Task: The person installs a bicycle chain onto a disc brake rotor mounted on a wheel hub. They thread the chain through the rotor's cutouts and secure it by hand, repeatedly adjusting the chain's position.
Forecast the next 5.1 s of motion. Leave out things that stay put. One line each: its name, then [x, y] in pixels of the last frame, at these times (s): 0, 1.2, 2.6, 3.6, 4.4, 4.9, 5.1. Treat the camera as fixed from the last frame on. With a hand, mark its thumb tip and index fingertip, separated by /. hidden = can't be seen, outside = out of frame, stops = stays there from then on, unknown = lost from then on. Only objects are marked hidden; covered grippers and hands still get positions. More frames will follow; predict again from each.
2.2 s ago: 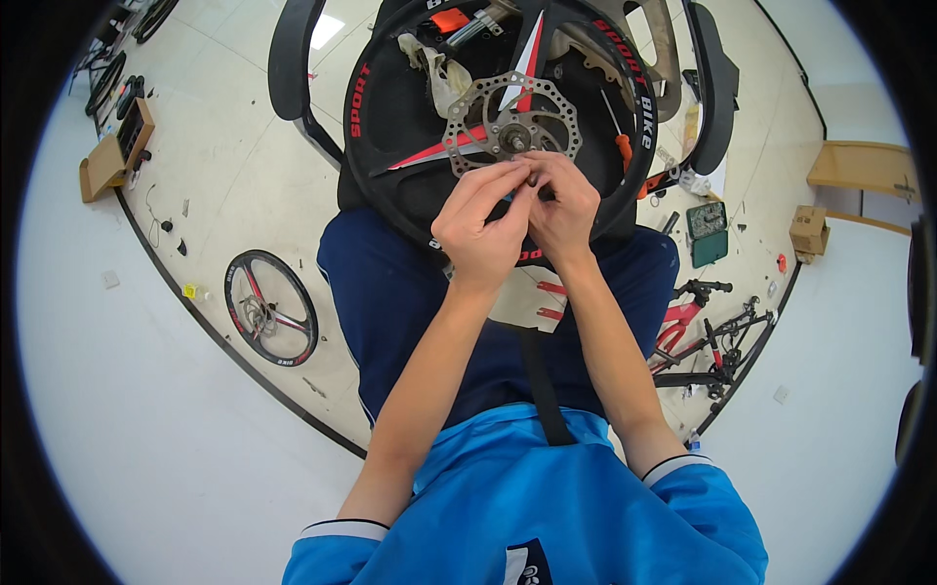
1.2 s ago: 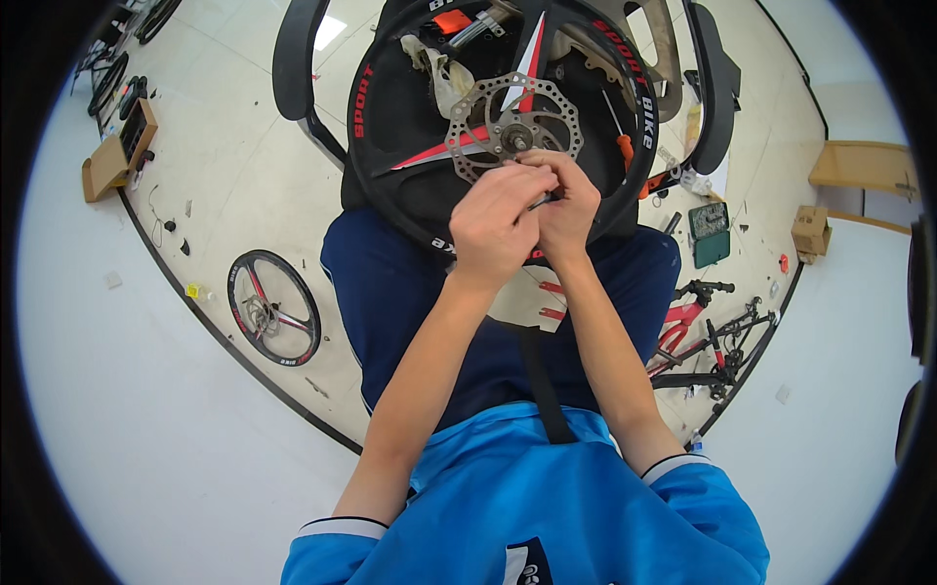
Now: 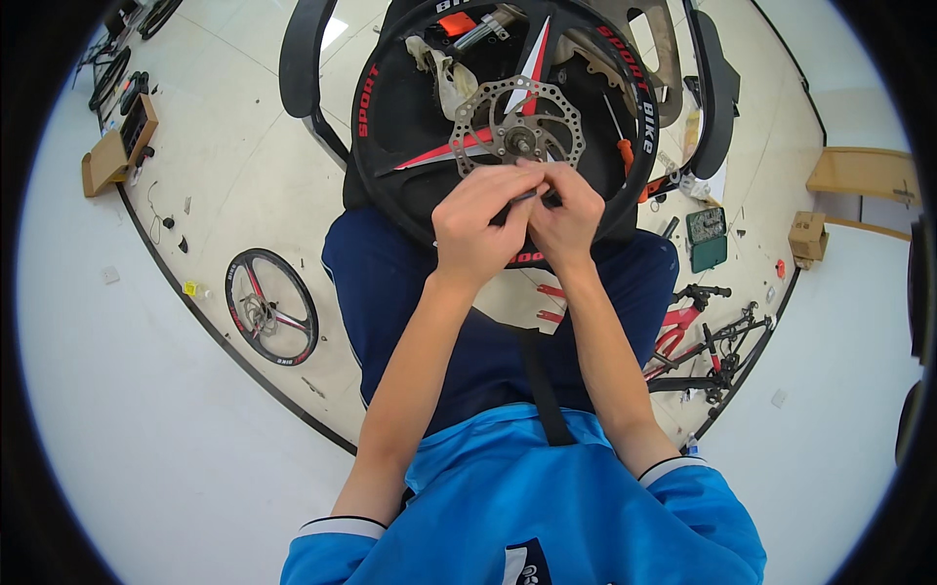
black L-shaped hex key: [524, 196] [536, 149] [493, 182] [563, 177] [549, 146] [555, 156] [546, 189]
left hand: [528, 188]/[536, 173] [516, 170]/[514, 163] [499, 181]/[498, 170] [520, 178]/[519, 163] [519, 168]/[518, 158] [518, 165]/[517, 158] [512, 167]/[516, 156]
right hand: [527, 179]/[526, 166] [564, 134]/[560, 121] [449, 225]/[455, 215] [602, 187]/[602, 179] [591, 132]/[586, 117] [594, 150]/[595, 138] [568, 213]/[575, 210]

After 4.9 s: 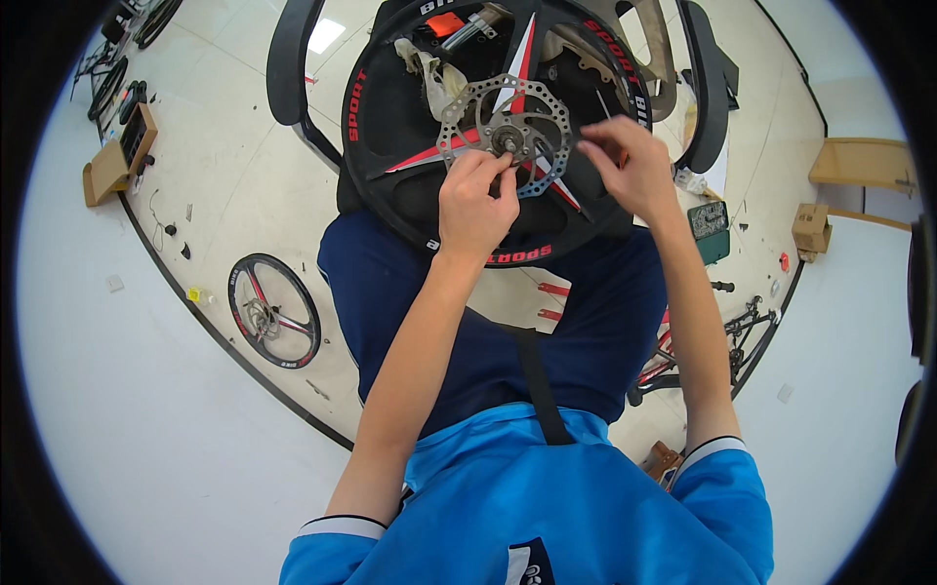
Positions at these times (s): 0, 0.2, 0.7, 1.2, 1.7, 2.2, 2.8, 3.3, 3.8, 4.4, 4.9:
black L-shaped hex key: [546, 154] [538, 187] [475, 181] [498, 189] [520, 199] [543, 181] [539, 145] [534, 187] [539, 190] [545, 194] [542, 178]
left hand: [509, 164]/[508, 156] [503, 166]/[506, 154] [488, 174]/[492, 161] [495, 161]/[500, 154] [483, 187]/[485, 163] [509, 177]/[503, 161] [505, 168]/[503, 159] [502, 168]/[505, 156] [484, 174]/[491, 162] [507, 194]/[504, 173] [503, 172]/[503, 160]
right hand: [585, 146]/[586, 134] [561, 211]/[569, 207] [439, 196]/[446, 189] [419, 165]/[432, 162] [554, 217]/[545, 218] [578, 198]/[575, 201] [576, 130]/[573, 127] [555, 210]/[556, 213] [441, 187]/[437, 177] [557, 233]/[562, 240] [582, 186]/[591, 186]

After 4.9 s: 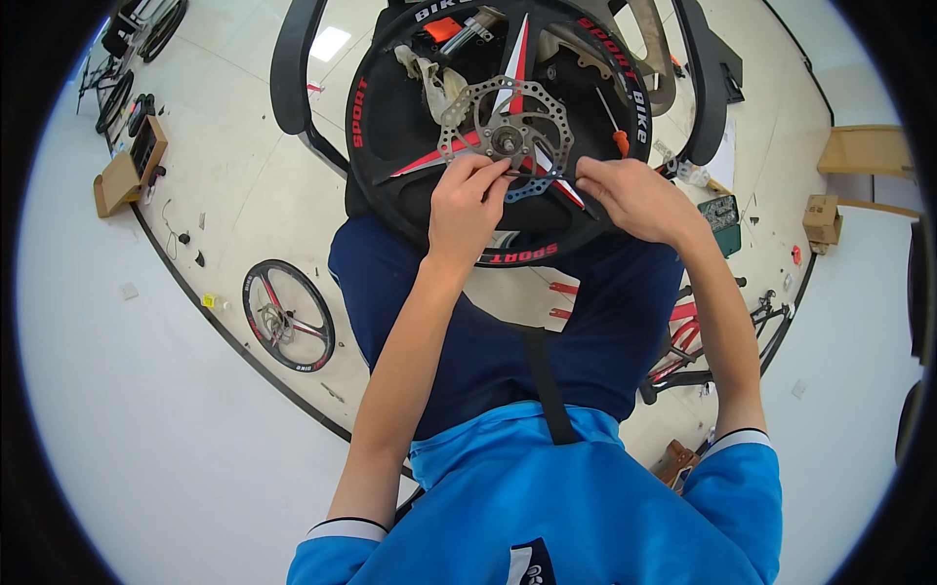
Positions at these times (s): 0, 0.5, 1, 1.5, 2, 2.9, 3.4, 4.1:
black L-shaped hex key: [543, 177] [543, 155] [535, 143] [529, 141] [535, 140] [484, 181] [554, 216] [546, 201]
left hand: [505, 173]/[504, 160] [509, 168]/[507, 158] [507, 167]/[504, 156] [507, 165]/[503, 163] [510, 162]/[506, 163] [490, 181]/[491, 169] [535, 222]/[544, 208] [529, 210]/[535, 196]
right hand: [583, 183]/[592, 183] [583, 143]/[586, 139] [567, 122]/[569, 117] [555, 114]/[552, 101] [566, 120]/[568, 112] [440, 210]/[445, 198] [509, 182]/[519, 173] [514, 177]/[520, 164]

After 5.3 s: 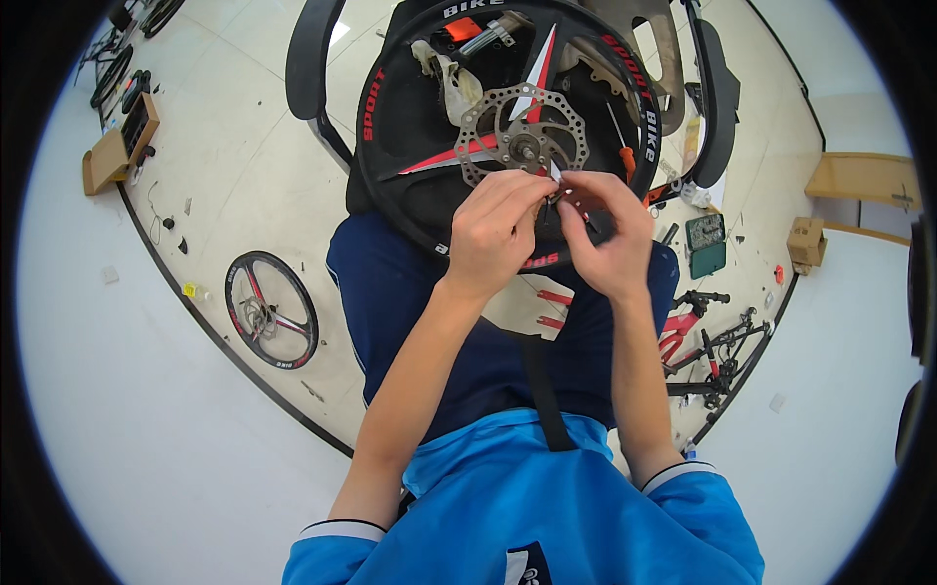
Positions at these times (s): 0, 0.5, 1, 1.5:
left hand: [531, 195]/[550, 182] [537, 190]/[553, 174] [540, 193]/[557, 173] [481, 203]/[485, 185]
right hand: [567, 208]/[565, 174] [566, 222]/[562, 197] [557, 190]/[566, 181] [663, 148]/[655, 141]

